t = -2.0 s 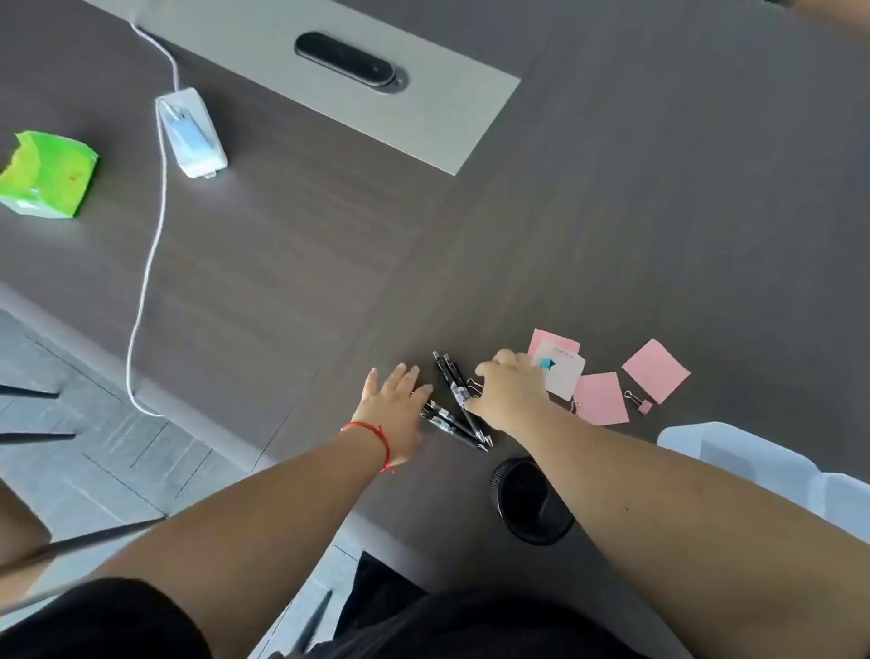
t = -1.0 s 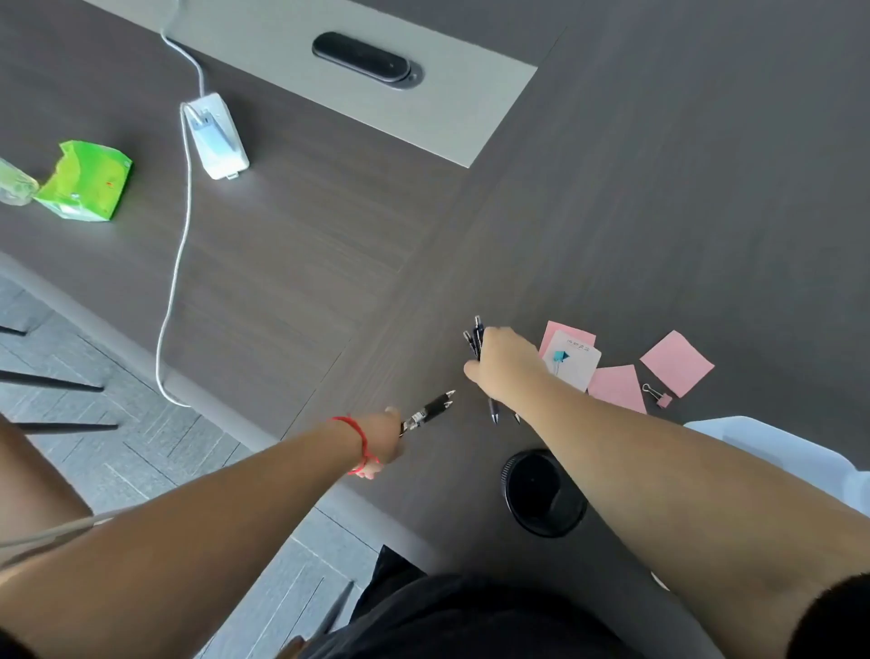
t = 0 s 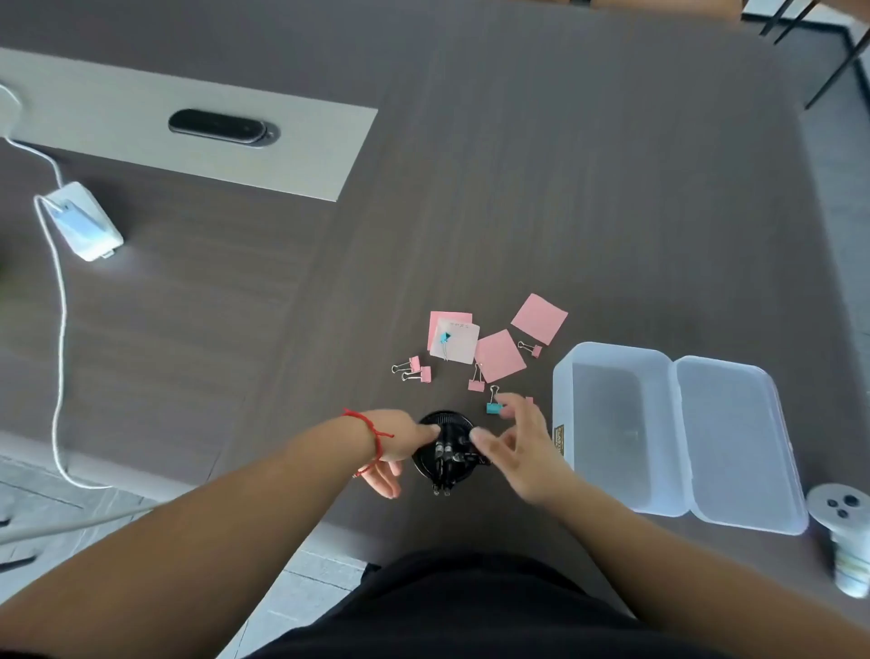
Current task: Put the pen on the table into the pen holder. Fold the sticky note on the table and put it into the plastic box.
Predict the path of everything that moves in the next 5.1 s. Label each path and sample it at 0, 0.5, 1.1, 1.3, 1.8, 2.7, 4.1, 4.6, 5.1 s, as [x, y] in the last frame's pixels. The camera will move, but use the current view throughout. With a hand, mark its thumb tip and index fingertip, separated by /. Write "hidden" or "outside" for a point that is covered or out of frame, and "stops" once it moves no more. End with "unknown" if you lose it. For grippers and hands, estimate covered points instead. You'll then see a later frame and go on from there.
pale pink and pink sticky note pair: [453, 338] [453, 338] [453, 338] [456, 339] [457, 337] [420, 309] [645, 376] [613, 382] [587, 387]
pink sticky note: [499, 356] [499, 356] [493, 355] [494, 355] [491, 358] [528, 316] [653, 374] [619, 381] [589, 387]
pink sticky note: [540, 318] [540, 318] [540, 318] [540, 318] [540, 318] [532, 313] [650, 374] [617, 381] [588, 387]
left hand: [437, 424]/[410, 437] [413, 372]/[417, 342] [444, 354]/[443, 360] [451, 338]/[429, 326] [439, 337]/[441, 340] [413, 318]/[410, 313] [621, 372]/[626, 379] unknown
right hand: [472, 431]/[491, 398] [494, 405]/[516, 374] [502, 348]/[517, 336] [511, 352]/[520, 335] [514, 350]/[515, 342] [534, 321]/[540, 318] [657, 376]/[662, 372] unknown

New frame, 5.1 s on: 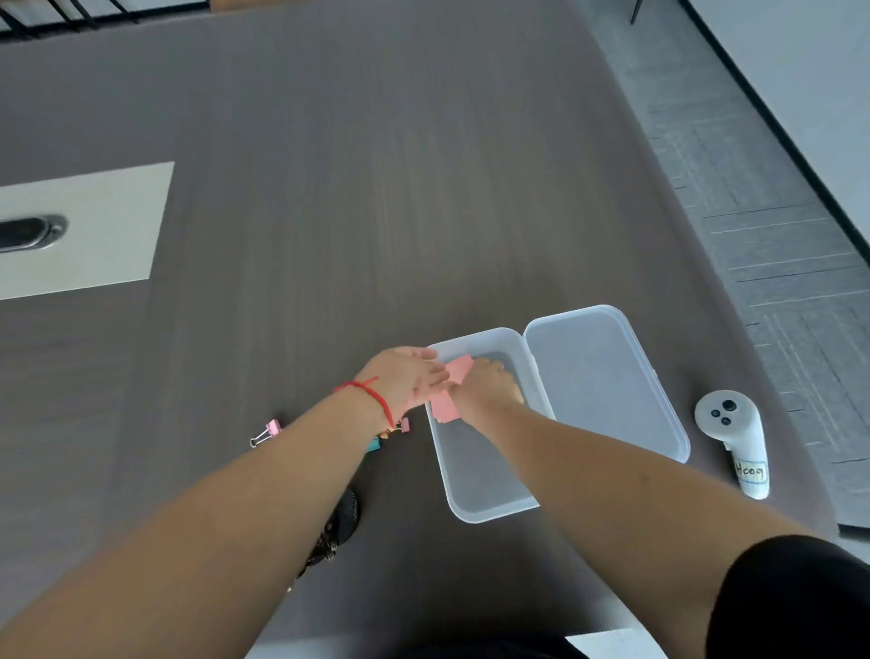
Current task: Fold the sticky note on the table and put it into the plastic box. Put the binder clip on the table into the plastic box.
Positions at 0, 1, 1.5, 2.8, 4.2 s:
blue binder clip: [311, 443] [311, 443] [334, 438] [328, 427] [328, 427]
blue binder clip: [372, 444] [372, 444] [364, 443] [363, 443] [503, 461]
pink binder clip: [293, 438] [307, 440] hidden [298, 474] hidden
pink binder clip: [345, 425] [345, 425] [351, 437] [344, 406] [344, 406]
left hand: [433, 377]/[449, 363] [326, 461]/[313, 410] [316, 439]/[324, 421] [269, 475]/[286, 463] [438, 341]/[432, 346]
right hand: [452, 387]/[469, 377] [384, 454]/[365, 383] [370, 445]/[357, 416] [370, 450]/[367, 434] [456, 379]/[454, 359]

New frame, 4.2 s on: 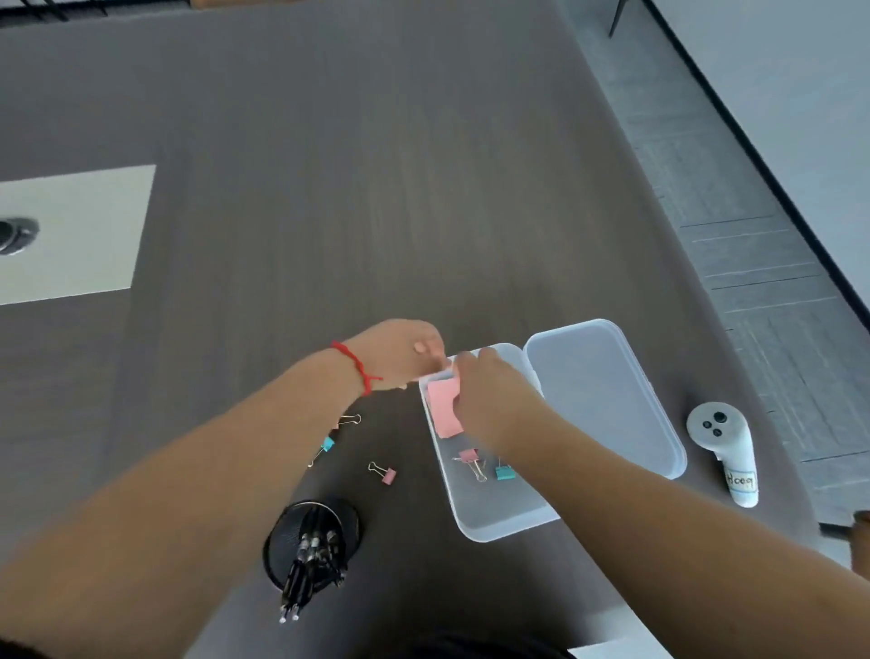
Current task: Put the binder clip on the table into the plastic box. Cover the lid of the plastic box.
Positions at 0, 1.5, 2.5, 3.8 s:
translucent plastic box lid: [605, 397] [605, 397] [607, 406] [506, 445]
left hand: [445, 359]/[437, 364] [489, 445]/[501, 430] [460, 411]/[446, 413] [371, 411]/[363, 425]
right hand: [462, 396]/[459, 376] [511, 458]/[502, 442] [636, 387]/[665, 371] [422, 467]/[447, 431]

